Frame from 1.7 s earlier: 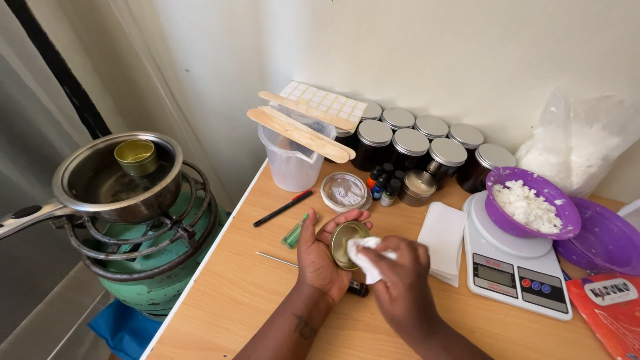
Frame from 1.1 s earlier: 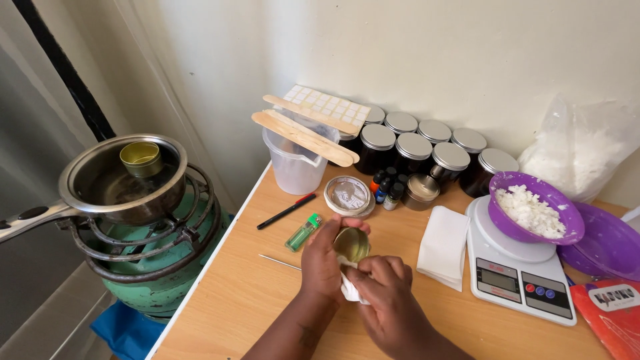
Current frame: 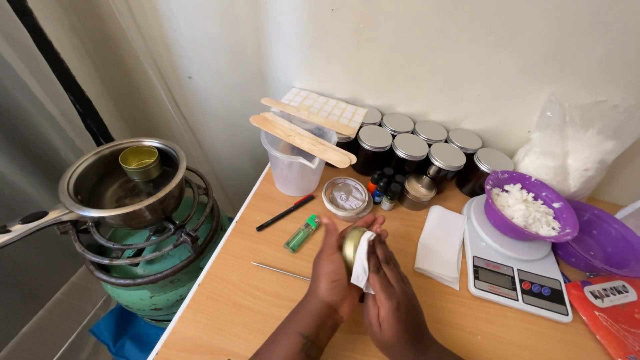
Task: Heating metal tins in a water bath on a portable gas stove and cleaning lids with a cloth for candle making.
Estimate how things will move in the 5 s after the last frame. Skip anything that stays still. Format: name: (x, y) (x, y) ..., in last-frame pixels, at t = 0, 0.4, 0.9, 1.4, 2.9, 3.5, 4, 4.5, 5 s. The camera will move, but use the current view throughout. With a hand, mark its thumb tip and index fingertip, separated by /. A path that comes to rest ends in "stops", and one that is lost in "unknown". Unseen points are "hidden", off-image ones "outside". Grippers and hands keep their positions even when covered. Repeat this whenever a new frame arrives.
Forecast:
small round gold metal tin: (355, 249) (364, 250) (376, 252) (364, 254) hidden hidden (354, 259) (340, 246) (345, 248)
crumpled white tissue: (363, 263) (361, 266) (353, 285) (373, 252) (350, 267) (356, 263) (354, 265) (348, 267) (381, 246)
left hand: (319, 216)/(372, 217) (362, 227)/(398, 227) (351, 225)/(391, 218) (349, 223)/(381, 209) (339, 219)/(390, 234) (350, 224)/(396, 246) (334, 217)/(386, 227) (320, 215)/(348, 221) (372, 242)/(381, 222)
right hand: (372, 284)/(366, 243) (361, 285)/(358, 231) (342, 311)/(338, 245) (340, 299)/(379, 230) (360, 272)/(344, 243) (367, 259)/(357, 258) (365, 262)/(351, 232) (359, 289)/(342, 246) (389, 255)/(376, 224)

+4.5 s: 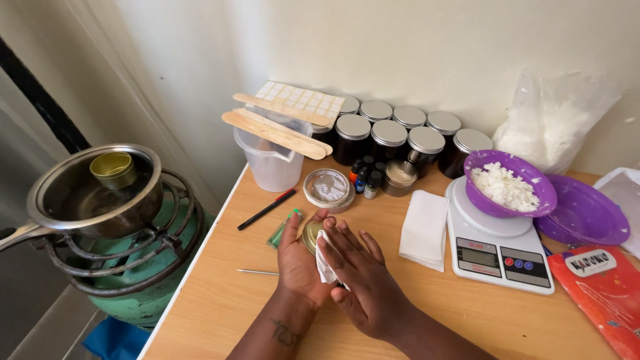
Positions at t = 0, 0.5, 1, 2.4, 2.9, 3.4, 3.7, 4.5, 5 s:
small round gold metal tin: (318, 240) (322, 241) (326, 243) (356, 266) (357, 266) (356, 265) (356, 266) (339, 239) (333, 236)
crumpled white tissue: (325, 260) (356, 237) (337, 258) (360, 235) (360, 234) (359, 235) (360, 233) (320, 254) (334, 251)
left hand: (298, 209)/(326, 214) (348, 233)/(359, 213) (296, 212)/(351, 208) (334, 224)/(383, 220) (337, 225)/(383, 218) (338, 224)/(385, 222) (338, 225)/(384, 220) (295, 211)/(355, 210) (313, 212)/(365, 214)
right hand: (337, 282)/(318, 239) (365, 245)/(350, 214) (349, 267)/(331, 227) (373, 246)/(355, 214) (373, 245)/(355, 216) (373, 246)/(354, 217) (372, 246)/(359, 213) (334, 277)/(312, 243) (348, 257)/(331, 222)

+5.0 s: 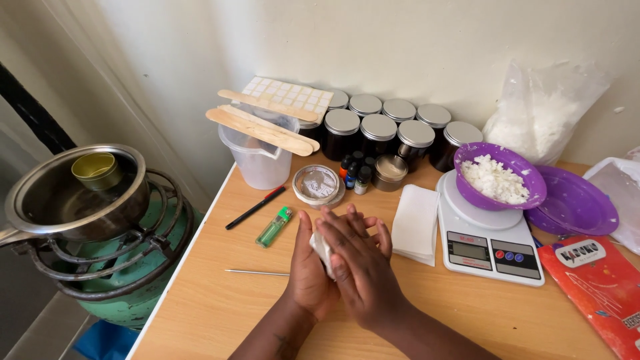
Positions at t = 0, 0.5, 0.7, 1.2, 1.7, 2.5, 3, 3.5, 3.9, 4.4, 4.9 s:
small round gold metal tin: (321, 234) (315, 231) (320, 235) (335, 241) (326, 236) (324, 238) (336, 242) (325, 237) (337, 241) (324, 236) (327, 233)
crumpled white tissue: (322, 250) (318, 249) (312, 256) (352, 223) (316, 252) (322, 263) (330, 238) (323, 261) (318, 252) (324, 257) (319, 254)
left hand: (300, 211)/(354, 211) (276, 214)/(334, 201) (288, 214)/(331, 205) (320, 214)/(341, 193) (288, 210)/(336, 208) (316, 212)/(333, 218) (331, 214)/(347, 222) (317, 210)/(334, 217) (325, 215)/(342, 223) (314, 214)/(330, 215) (306, 207)/(335, 210)
right hand: (336, 256)/(319, 221) (333, 269)/(320, 226) (326, 273)/(313, 231) (360, 242)/(352, 211) (336, 259)/(319, 248) (341, 280)/(325, 267) (340, 272)/(334, 236) (346, 279)/(323, 262) (336, 274)/(320, 248) (338, 269)/(326, 260) (339, 262)/(323, 251)

